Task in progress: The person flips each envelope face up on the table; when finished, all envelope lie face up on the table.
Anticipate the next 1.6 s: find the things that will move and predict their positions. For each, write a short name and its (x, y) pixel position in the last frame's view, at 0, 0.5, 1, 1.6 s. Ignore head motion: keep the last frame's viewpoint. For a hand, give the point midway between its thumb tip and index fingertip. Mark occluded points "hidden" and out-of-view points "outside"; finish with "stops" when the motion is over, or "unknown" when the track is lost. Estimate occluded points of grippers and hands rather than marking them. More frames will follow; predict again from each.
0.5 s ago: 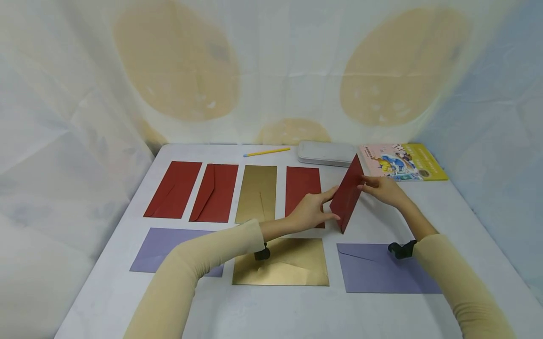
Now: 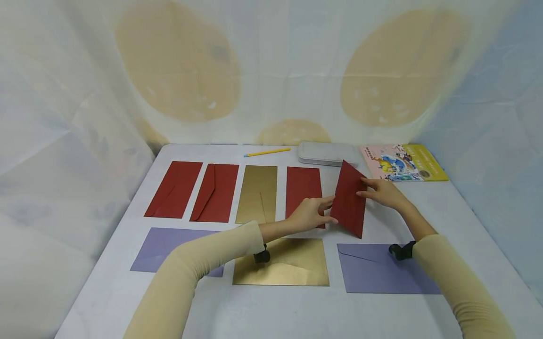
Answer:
left hand: (337, 208) (337, 216) (339, 221) (341, 225)
right hand: (360, 186) (362, 187) (362, 196) (360, 197)

